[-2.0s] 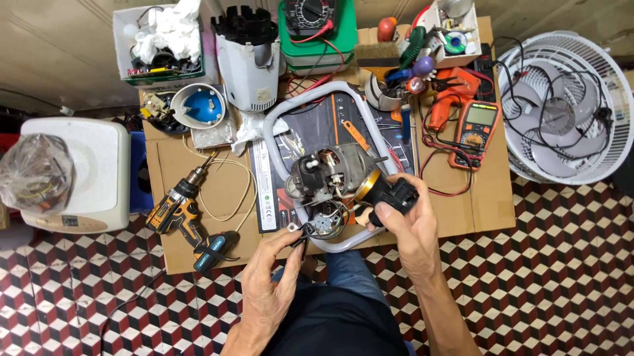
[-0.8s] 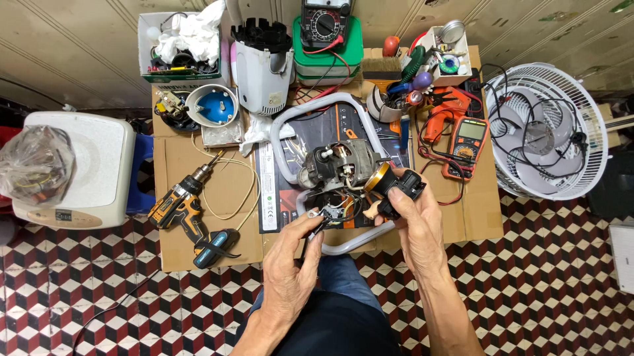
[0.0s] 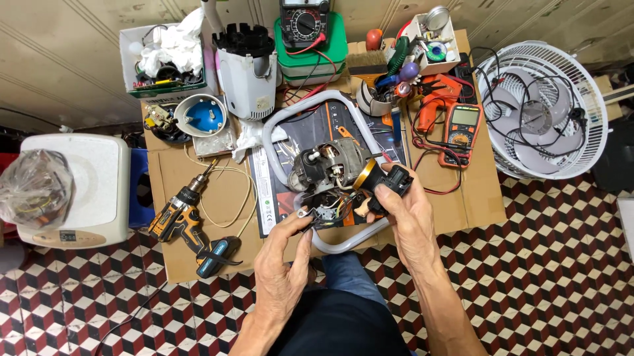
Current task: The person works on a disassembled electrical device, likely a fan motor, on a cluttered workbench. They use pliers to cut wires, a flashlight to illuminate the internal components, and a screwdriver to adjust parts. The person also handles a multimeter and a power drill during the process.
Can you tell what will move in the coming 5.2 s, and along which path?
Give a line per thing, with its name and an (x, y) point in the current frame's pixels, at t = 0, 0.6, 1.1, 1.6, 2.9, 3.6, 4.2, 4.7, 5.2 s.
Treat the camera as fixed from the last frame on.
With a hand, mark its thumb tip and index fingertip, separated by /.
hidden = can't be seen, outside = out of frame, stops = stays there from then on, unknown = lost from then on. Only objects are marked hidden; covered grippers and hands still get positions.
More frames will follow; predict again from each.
black flashlight with gold rim: (383, 181) (384, 186) (385, 189) (388, 185) (389, 186) (385, 185) (385, 188) (403, 219) (389, 240)
left hand: (309, 236)/(305, 219) (287, 211)/(287, 203) (329, 189)/(329, 178) (331, 183)/(327, 176) (323, 189)/(327, 186) (326, 192)/(331, 186) (324, 194)/(323, 179) (324, 232)/(308, 205) (321, 231)/(316, 209)
right hand: (382, 188)/(382, 168) (381, 196)/(382, 172) (382, 198)/(382, 174) (388, 193)/(382, 172) (391, 192)/(383, 172) (389, 192)/(383, 171) (378, 197)/(387, 170) (392, 235)/(418, 194) (372, 259)/(406, 213)

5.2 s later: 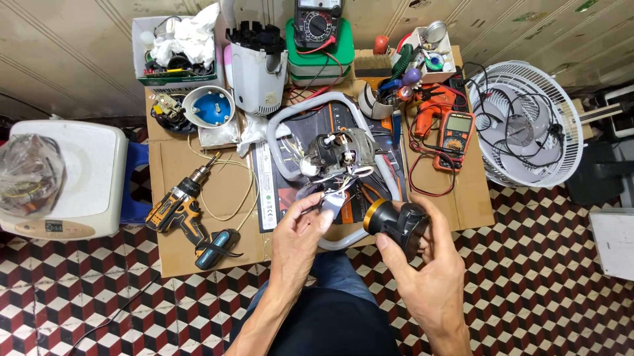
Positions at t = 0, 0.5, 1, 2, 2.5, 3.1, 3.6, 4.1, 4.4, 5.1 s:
black flashlight with gold rim: (396, 222) (388, 234) (356, 232) (353, 231) (356, 234) (352, 233) (353, 234) (355, 234) (358, 235) (409, 220)
left hand: (328, 216)/(323, 198) (319, 213)/(315, 187) (303, 200)/(301, 178) (300, 198)/(303, 174) (300, 198)/(303, 175) (300, 198)/(303, 175) (300, 198)/(303, 175) (300, 197)/(304, 174) (302, 197)/(303, 176) (311, 206)/(306, 189)
right hand: (380, 240)/(412, 197) (369, 246)/(407, 197) (336, 244)/(369, 191) (336, 243)/(364, 195) (337, 245)/(368, 197) (334, 244)/(363, 194) (336, 242)/(364, 194) (336, 244)/(364, 194) (341, 244)/(371, 195) (396, 230)/(429, 195)

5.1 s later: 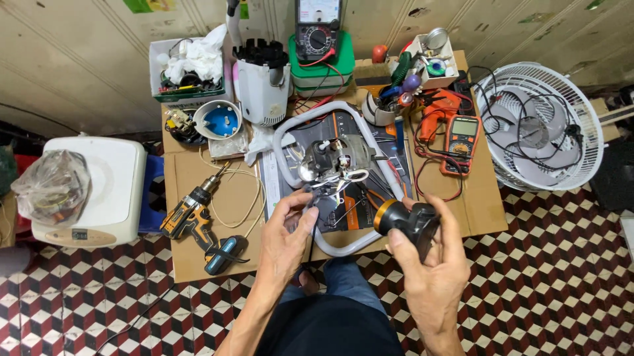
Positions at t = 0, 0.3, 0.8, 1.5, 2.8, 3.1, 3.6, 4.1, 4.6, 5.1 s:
black flashlight with gold rim: (407, 223) (407, 208) (399, 188) (398, 185) (403, 183) (402, 180) (400, 180) (403, 182) (402, 181) (397, 179)
fan motor with wiring on tubular stand: (337, 159) (343, 162) (346, 162) (345, 163) (346, 164) stops
left hand: (313, 212)/(309, 196) (327, 188)/(324, 176) (342, 179)/(338, 170) (342, 175)/(334, 175) (343, 173)/(332, 172) (345, 175)/(334, 174) (343, 173)/(333, 172) (342, 171)/(343, 163) (342, 171)/(341, 166) (336, 178)/(341, 171)
right hand: (395, 233)/(427, 198) (387, 219)/(424, 177) (383, 200)/(408, 160) (381, 194)/(407, 156) (389, 189)/(413, 153) (388, 185)/(410, 150) (386, 187)/(408, 152) (389, 190)/(414, 152) (389, 191)/(413, 155) (386, 187)/(407, 155)

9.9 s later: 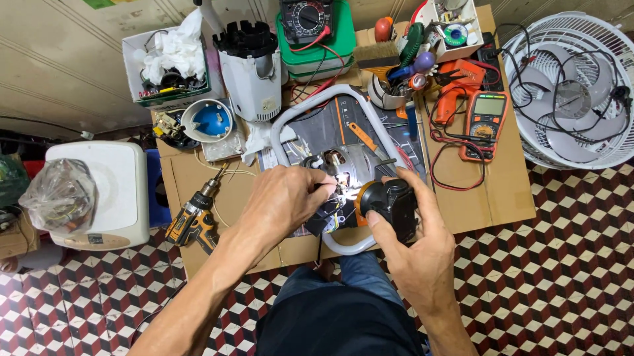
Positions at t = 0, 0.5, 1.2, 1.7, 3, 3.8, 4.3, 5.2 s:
black flashlight with gold rim: (387, 204) (391, 209) (479, 229) (484, 181) (416, 149) (411, 155) stops
fan motor with wiring on tubular stand: (340, 169) (341, 166) (329, 163) (316, 178) (311, 181) (331, 167) (321, 178) (329, 179)
small dark-handled wire cutters: hidden hidden hidden hidden hidden (433, 199) (349, 207) (346, 216)
left hand: (330, 187)/(329, 183) (333, 186)/(329, 179) (276, 234)/(279, 227) (355, 212)/(352, 209) (377, 179)/(369, 185) (328, 228)/(325, 213) (319, 188)/(317, 145) (324, 191)/(340, 153)
right hand: (372, 217)/(398, 171) (380, 223)/(409, 179) (471, 235)/(500, 213) (489, 184)/(495, 162) (417, 161)/(430, 127) (423, 201)/(415, 186) (357, 220)/(362, 209) (341, 223)/(349, 232)

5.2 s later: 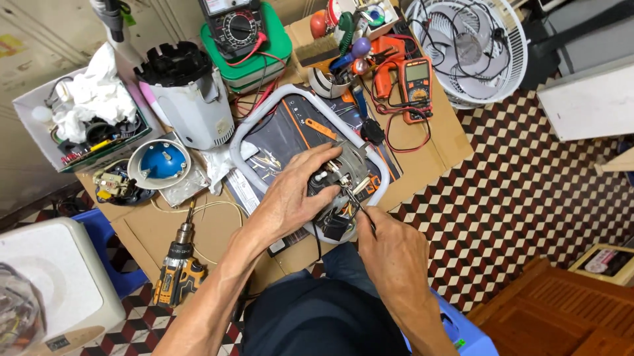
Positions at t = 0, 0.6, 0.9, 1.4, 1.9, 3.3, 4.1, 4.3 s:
fan motor with wiring on tubular stand: (337, 178) (338, 170) (341, 174) (337, 182) (326, 186) (308, 215) stops
small dark-handled wire cutters: (360, 207) (396, 200) (355, 175) hidden hidden hidden hidden hidden
red-handled long-nose pliers: hidden hidden hidden hidden hidden (357, 39) (447, 8) (436, 49)
left hand: (336, 191)/(337, 150) (337, 188)/(335, 140) (342, 190)/(340, 139) (342, 198)/(339, 146) (336, 198)/(332, 144) (324, 58)/(315, 10) (289, 143)/(271, 119) (288, 161)/(274, 139)
right hand: (359, 215)/(367, 220) (390, 199)/(393, 203) (359, 176)/(356, 165) (355, 91)/(352, 86) (340, 105)/(342, 84) (364, 48)/(354, 42) (468, 8)/outside (465, 39)/(465, 37)

